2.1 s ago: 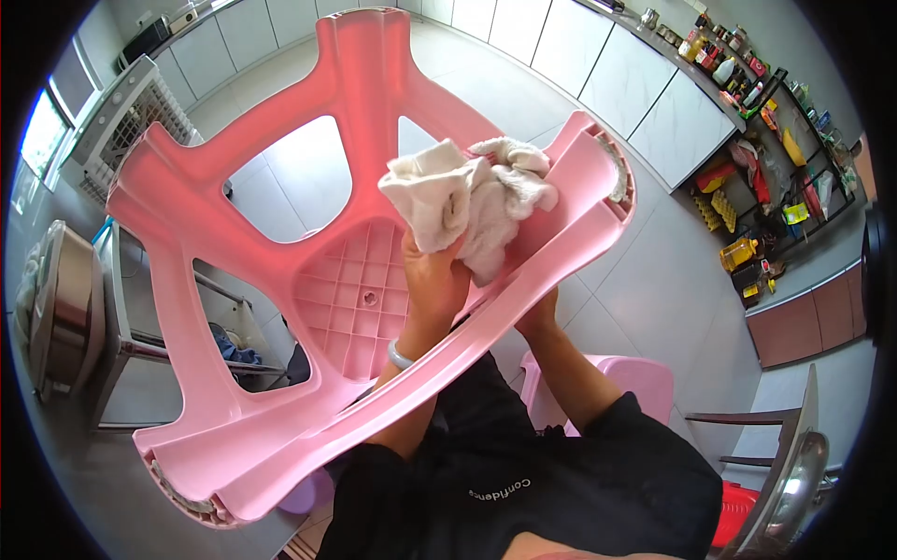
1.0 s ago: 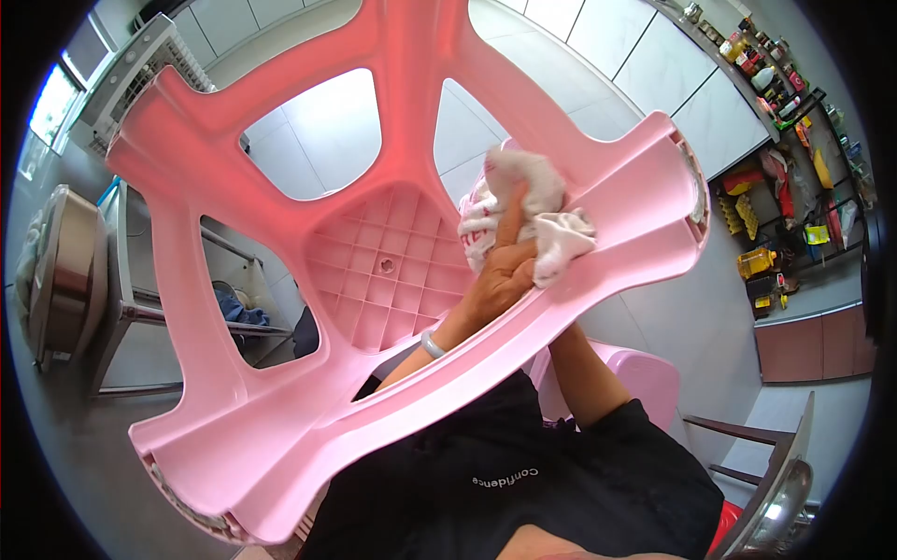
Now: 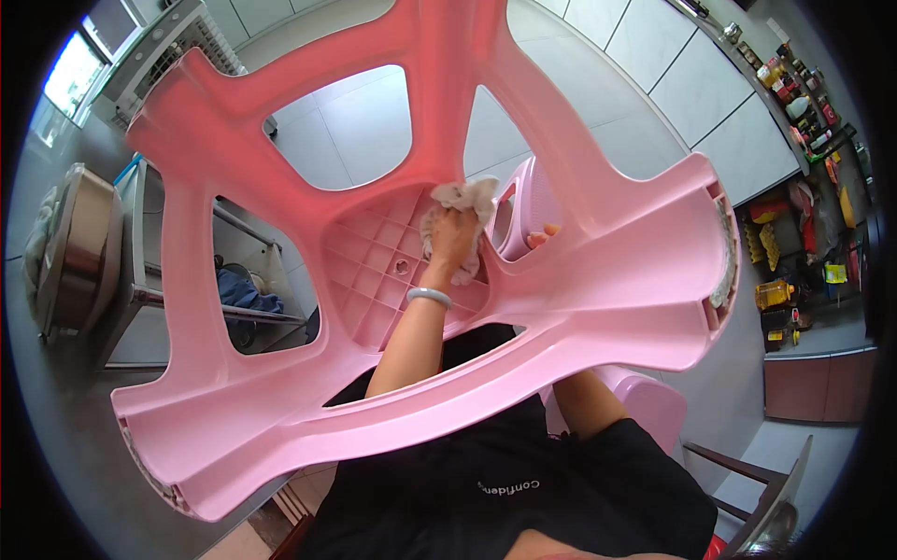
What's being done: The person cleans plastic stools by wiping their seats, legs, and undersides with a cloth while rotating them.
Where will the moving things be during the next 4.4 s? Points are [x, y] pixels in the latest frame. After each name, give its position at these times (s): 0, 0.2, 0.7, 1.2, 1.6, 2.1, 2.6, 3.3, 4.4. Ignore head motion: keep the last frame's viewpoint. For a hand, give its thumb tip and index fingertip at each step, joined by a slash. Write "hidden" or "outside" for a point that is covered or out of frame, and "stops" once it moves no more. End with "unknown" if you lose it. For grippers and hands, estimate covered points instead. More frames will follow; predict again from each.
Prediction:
pink plastic stool: [397, 259] [395, 262] [378, 249] [387, 238] [381, 213] [377, 220] [378, 217] [371, 207] [373, 206]
white cloth: [462, 217] [478, 247] [446, 147] [504, 93] [535, 243] [489, 266] [431, 226] [398, 268] [404, 2]
left hand: [474, 213]/[468, 205] [489, 248]/[484, 240] [429, 127]/[432, 117] [527, 107]/[521, 94] [509, 257]/[533, 248] [463, 278]/[488, 267] [412, 220]/[422, 197] [386, 366]/[381, 333] [196, 204]/[217, 132]
right hand: [516, 268]/[543, 237] [512, 273]/[536, 243] [510, 271]/[531, 243] [503, 275]/[522, 250] [490, 313]/[502, 296] [551, 269]/[560, 221] [542, 326]/[550, 308] [428, 259]/[421, 243] [371, 7]/outside

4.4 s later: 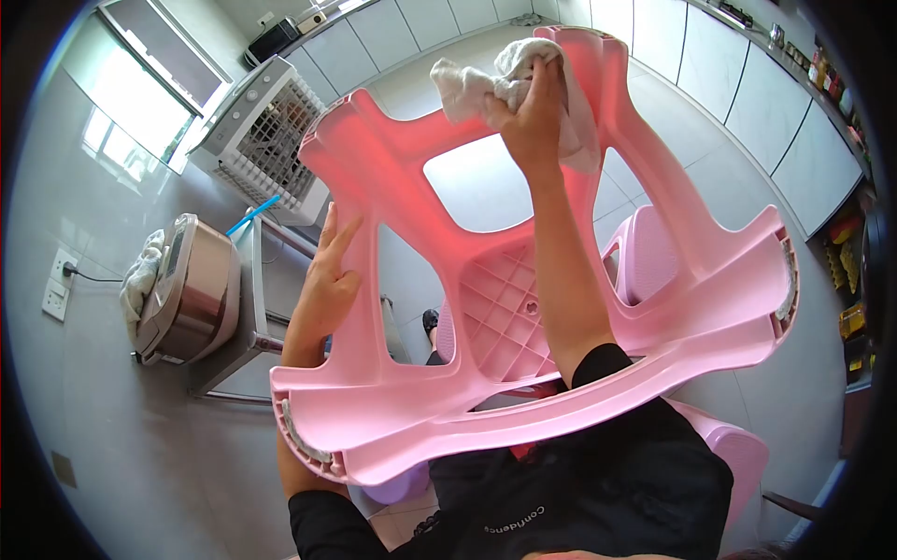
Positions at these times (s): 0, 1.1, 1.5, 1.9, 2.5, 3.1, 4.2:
pink plastic stool: [513, 287] [517, 293] [523, 299] [532, 303] [522, 304] [522, 301] [529, 310]
white cloth: [519, 91] [545, 58] [554, 173] [493, 244] [477, 260] [395, 169] [499, 344]
left hand: [345, 278]/[362, 214] [350, 275]/[356, 214] [352, 278]/[364, 221] [356, 275]/[367, 219] [362, 264]/[353, 211] [365, 241]/[333, 199] [359, 237]/[351, 207]
right hand: [489, 96]/[539, 56] [525, 84]/[563, 56] [545, 177]/[570, 162] [495, 246]/[512, 231] [455, 277]/[457, 256] [368, 220]/[364, 179] [505, 358]/[511, 348]

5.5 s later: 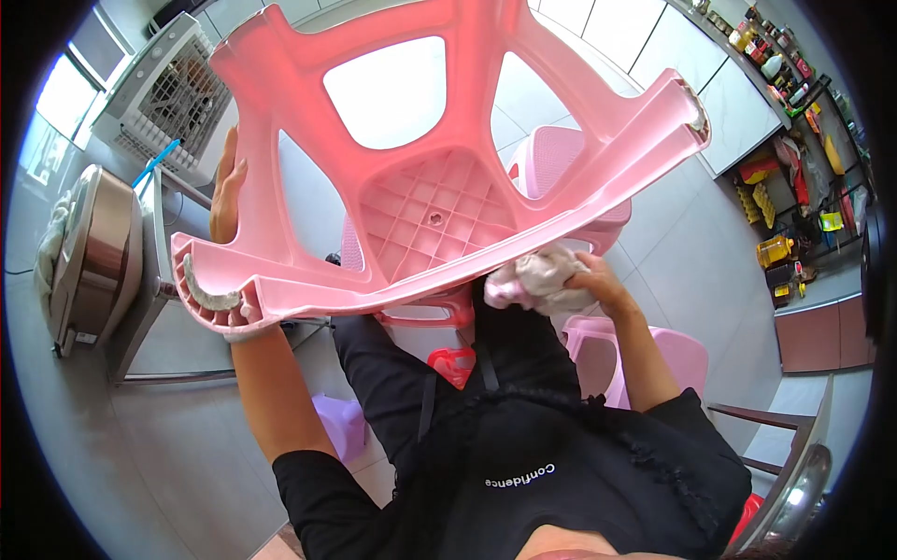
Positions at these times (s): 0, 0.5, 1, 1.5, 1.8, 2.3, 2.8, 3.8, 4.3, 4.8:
pink plastic stool: [435, 196] [437, 194] [439, 193] [436, 187] [412, 180] [411, 205] [384, 191] [374, 182] [364, 203] [370, 175]
white cloth: [537, 280] [556, 182] [531, 185] [531, 191] [572, 212] [568, 162] [479, 115] [309, 9] [231, 125] [334, 270]
left hand: [265, 184]/[232, 136] [323, 289]/[325, 259] [404, 306]/[374, 276] [415, 292]/[385, 266] [393, 277]/[354, 251] [306, 231]/[322, 213] [281, 246]/[297, 219] [288, 245]/[318, 231] [279, 250]/[309, 228] [300, 258]/[315, 234]
right hand: [569, 282]/[561, 266] [573, 227]/[576, 208] [564, 241]/[555, 220] [558, 238]/[544, 211] [578, 216]/[554, 183] [576, 164]/[546, 134] [510, 140]/[488, 102] [322, 10]/outside [241, 181]/[226, 156] [433, 322]/[401, 304]

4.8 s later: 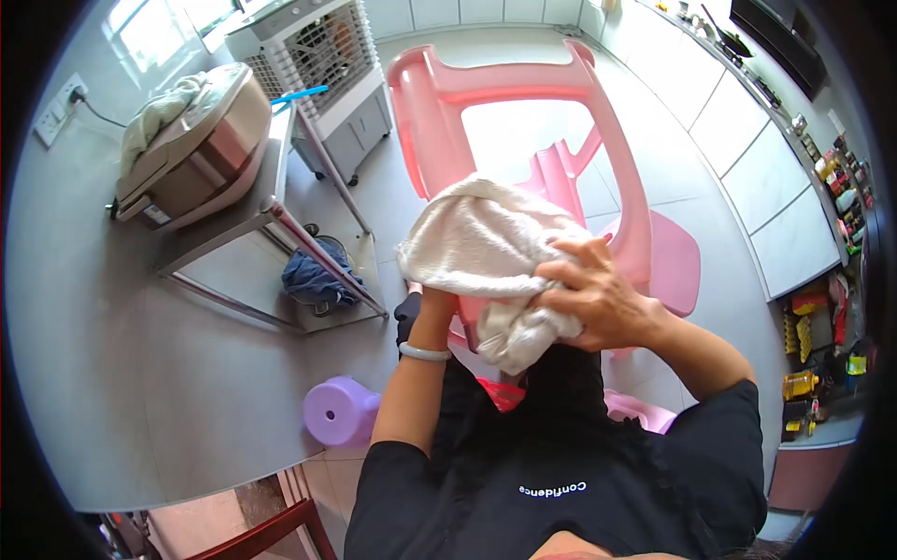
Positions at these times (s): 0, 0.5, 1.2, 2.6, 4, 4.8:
pink plastic stool: [521, 196] [549, 188] [558, 183] [570, 185] [579, 297] [582, 298]
white cloth: [491, 259] [493, 252] [505, 238] [510, 241] [517, 252] [521, 252]
left hand: [434, 240]/[451, 225] [466, 369]/[457, 363] [555, 418]/[559, 411] [543, 428]/[543, 428] [568, 444]/[567, 434] [572, 472]/[580, 464]
right hand: [554, 331]/[542, 306] [547, 280]/[530, 241] [552, 272]/[546, 236] [554, 276]/[546, 237] [551, 260]/[537, 224] [559, 253]/[545, 217]

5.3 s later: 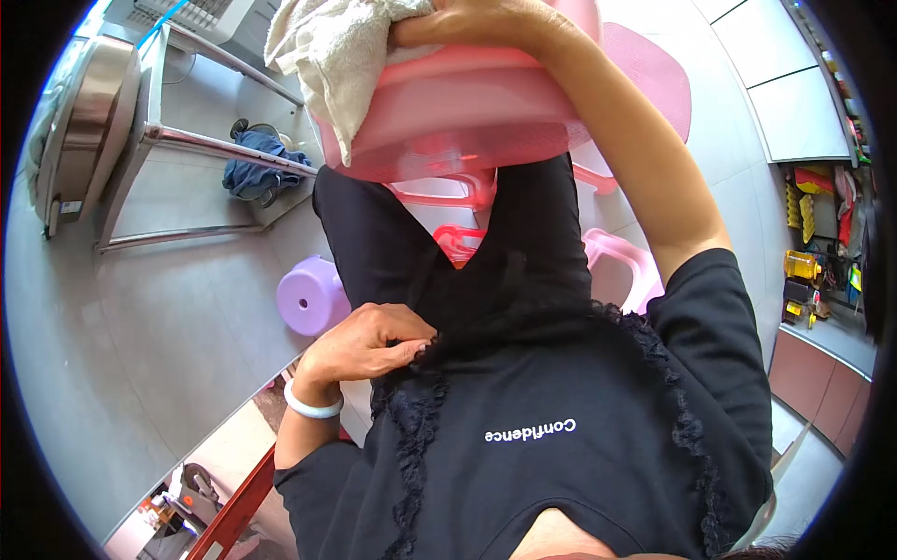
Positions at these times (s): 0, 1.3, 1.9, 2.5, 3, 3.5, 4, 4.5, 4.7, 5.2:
pink plastic stool: [462, 91] [434, 40] [430, 32] [423, 34] [426, 46] [422, 22] outside outside outside outside
white cloth: [336, 56] outside outside [473, 59] [555, 34] [511, 9] outside outside outside outside
left hand: [428, 347]/[425, 344] [291, 63]/[328, 57] [310, 81]/[324, 75] [333, 82]/[326, 76] [327, 88]/[325, 77] [303, 69]/[321, 63] outside/[429, 26] [457, 23]/[415, 33] [453, 18]/[418, 35] [451, 31]/[408, 39]
right hand: [390, 34]/outside outside [272, 67]/[253, 52] [538, 104]/[522, 53] [582, 77]/[591, 27] [518, 69]/[510, 8] [548, 46]/outside outside outside outside

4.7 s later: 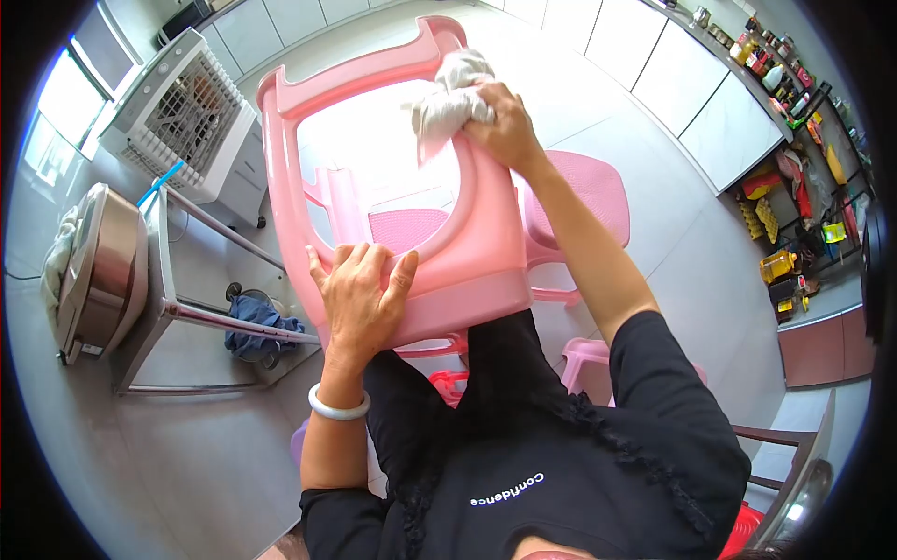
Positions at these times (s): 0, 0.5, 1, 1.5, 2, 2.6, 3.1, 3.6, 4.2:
pink plastic stool: [399, 207] [403, 202] [391, 208] [395, 210] [417, 218] [364, 242] [345, 229] [340, 217] [364, 219]
white cloth: [451, 102] [456, 118] [500, 278] [518, 243] [587, 214] [471, 284] [259, 277] [256, 200] [271, 115]
left hand: [412, 258]/[390, 266] [413, 268]/[383, 272] [410, 267]/[381, 274] [395, 285]/[372, 289] [310, 304]/[335, 312] [345, 326]/[282, 289] [344, 329]/[288, 296] [329, 334]/[280, 299] [327, 326]/[284, 291]
right hand: [465, 124]/[464, 92] [472, 131]/[473, 101] [517, 293]/[523, 252] [510, 268]/[491, 262] [575, 250]/[563, 231] [498, 302]/[498, 263] [273, 311]/[250, 294] [254, 283]/[238, 266] [288, 125]/[271, 116]

